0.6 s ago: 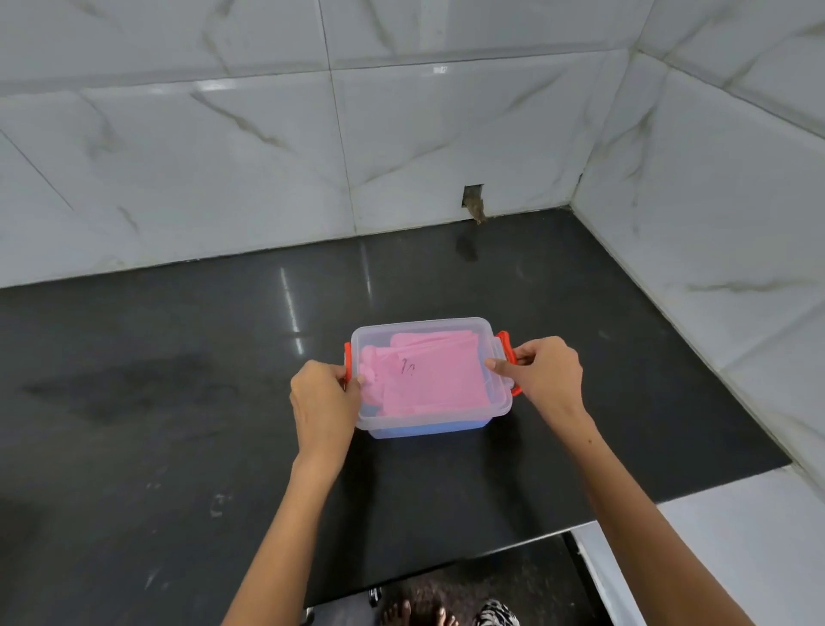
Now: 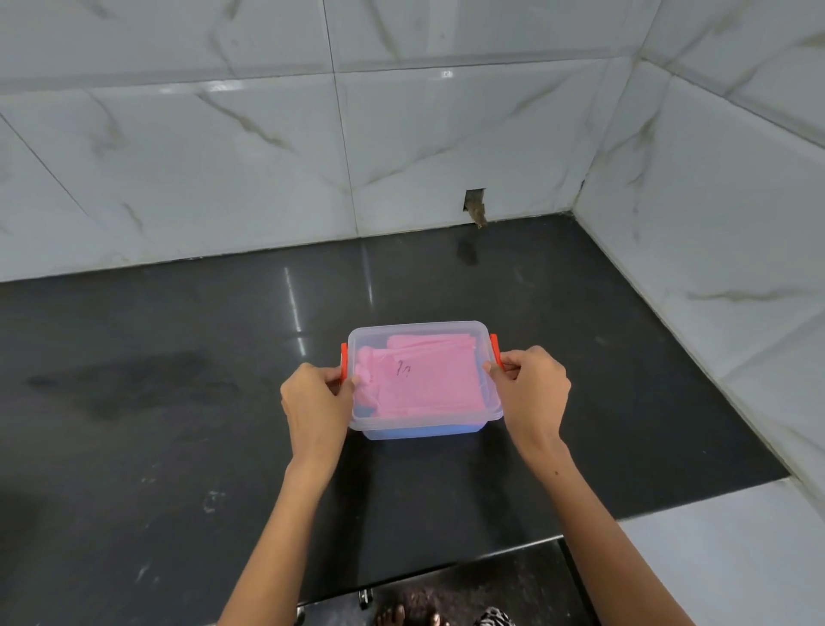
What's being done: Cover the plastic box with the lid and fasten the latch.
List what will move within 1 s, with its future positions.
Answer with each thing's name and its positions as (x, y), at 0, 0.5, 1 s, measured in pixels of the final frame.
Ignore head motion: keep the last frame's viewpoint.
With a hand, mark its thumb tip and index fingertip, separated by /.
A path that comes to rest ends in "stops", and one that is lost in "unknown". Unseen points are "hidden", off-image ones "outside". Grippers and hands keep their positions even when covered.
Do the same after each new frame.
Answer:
clear lidded plastic box with red latches and pink contents: (421, 377) (339, 363) (267, 343)
left hand: (354, 372)/(350, 384) (270, 367)/(271, 382) (199, 345)/(204, 350)
right hand: (494, 364)/(501, 378) (414, 330)/(420, 353) (341, 313)/(346, 337)

